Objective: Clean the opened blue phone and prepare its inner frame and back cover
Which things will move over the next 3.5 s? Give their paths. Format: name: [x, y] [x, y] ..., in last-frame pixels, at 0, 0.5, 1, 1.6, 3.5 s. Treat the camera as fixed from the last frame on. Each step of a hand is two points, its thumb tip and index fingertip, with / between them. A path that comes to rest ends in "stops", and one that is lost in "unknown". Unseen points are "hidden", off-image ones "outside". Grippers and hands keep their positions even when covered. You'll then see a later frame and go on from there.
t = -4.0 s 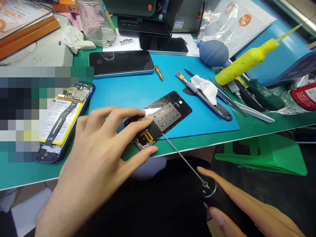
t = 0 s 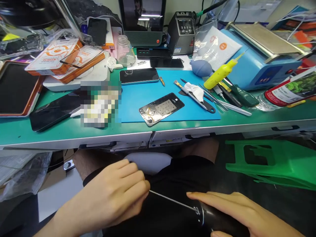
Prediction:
black rotary tool with thin metal rod: [211, 218] [208, 225] [225, 189] [98, 225] [112, 226]
left hand: [141, 183]/[142, 195] [136, 217]/[136, 214] [113, 163]/[101, 182] [94, 202]/[114, 199] [130, 210]/outside

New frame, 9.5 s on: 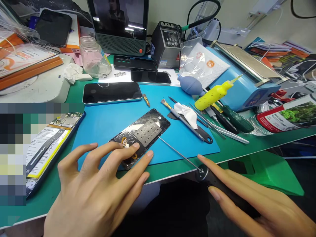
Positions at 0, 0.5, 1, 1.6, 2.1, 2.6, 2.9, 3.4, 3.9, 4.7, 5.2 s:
black rotary tool with thin metal rod: hidden hidden hidden [216, 180] [221, 173] [228, 167] [230, 166] [231, 164] [230, 166] [238, 172] [236, 172]
detached black phone panel with metal plate: [141, 136] [141, 136] [143, 135] [143, 135] [143, 135] [132, 127] [134, 130] [135, 132] [135, 132] [151, 166] [146, 147]
left hand: [143, 169]/[154, 153] [144, 170]/[154, 154] [145, 172]/[154, 154] [144, 171]/[153, 154] [145, 173]/[154, 154] [132, 158]/[126, 128] [134, 173]/[152, 162] [154, 196]/[157, 168] [82, 220]/[87, 207] [110, 169]/[133, 134] [172, 177]/[165, 147]

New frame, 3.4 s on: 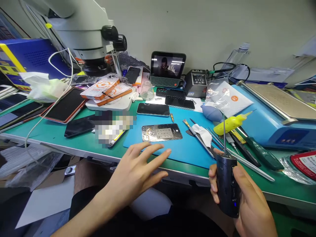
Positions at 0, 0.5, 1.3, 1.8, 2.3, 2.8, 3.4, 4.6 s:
black rotary tool with thin metal rod: [228, 178] [227, 180] [229, 182] [228, 182] [226, 179] [204, 154] [200, 156] [205, 157]
detached black phone panel with metal plate: [162, 132] [162, 132] [166, 154] [165, 147] [150, 145] [147, 142] stops
left hand: [164, 172]/[169, 156] [130, 164]/[137, 155] [145, 148]/[161, 134] [179, 176]/[178, 150] [134, 170]/[154, 166] [144, 163]/[151, 148] stops
right hand: [235, 167]/[216, 153] [235, 168]/[216, 157] [236, 166]/[216, 155] [235, 165]/[216, 154] [233, 163]/[213, 155] [202, 160]/[194, 148] [204, 145]/[205, 137] [207, 166]/[196, 149]

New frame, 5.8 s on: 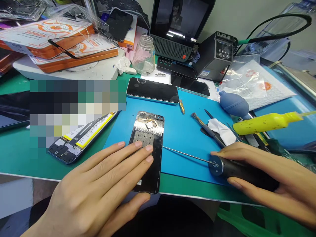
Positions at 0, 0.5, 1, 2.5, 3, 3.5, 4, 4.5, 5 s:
black rotary tool with thin metal rod: [229, 169] [228, 166] [227, 165] hidden hidden hidden [225, 164] stops

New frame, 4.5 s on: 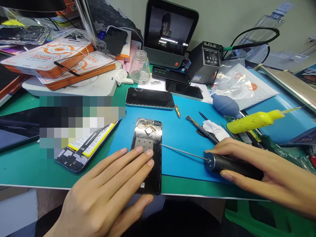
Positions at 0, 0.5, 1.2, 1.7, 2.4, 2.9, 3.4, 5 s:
black rotary tool with thin metal rod: [222, 164] [222, 163] [237, 157] [274, 169] [277, 169] [271, 165] [266, 164] [280, 142]
detached black phone panel with metal plate: [147, 155] [147, 154] [148, 155] [152, 149] [147, 155] [147, 155] [162, 157] [164, 139]
left hand: [147, 187]/[153, 163] [146, 187]/[153, 164] [145, 191]/[153, 163] [168, 167]/[167, 145] outside [111, 219]/[125, 205] [178, 214]/[190, 213] unknown
right hand: [222, 173]/[209, 155] [220, 170]/[207, 153] [238, 161]/[223, 144] [294, 163]/[250, 144] [296, 162]/[256, 142] [286, 159]/[251, 140] [278, 156]/[247, 141] [276, 147]/[290, 143]

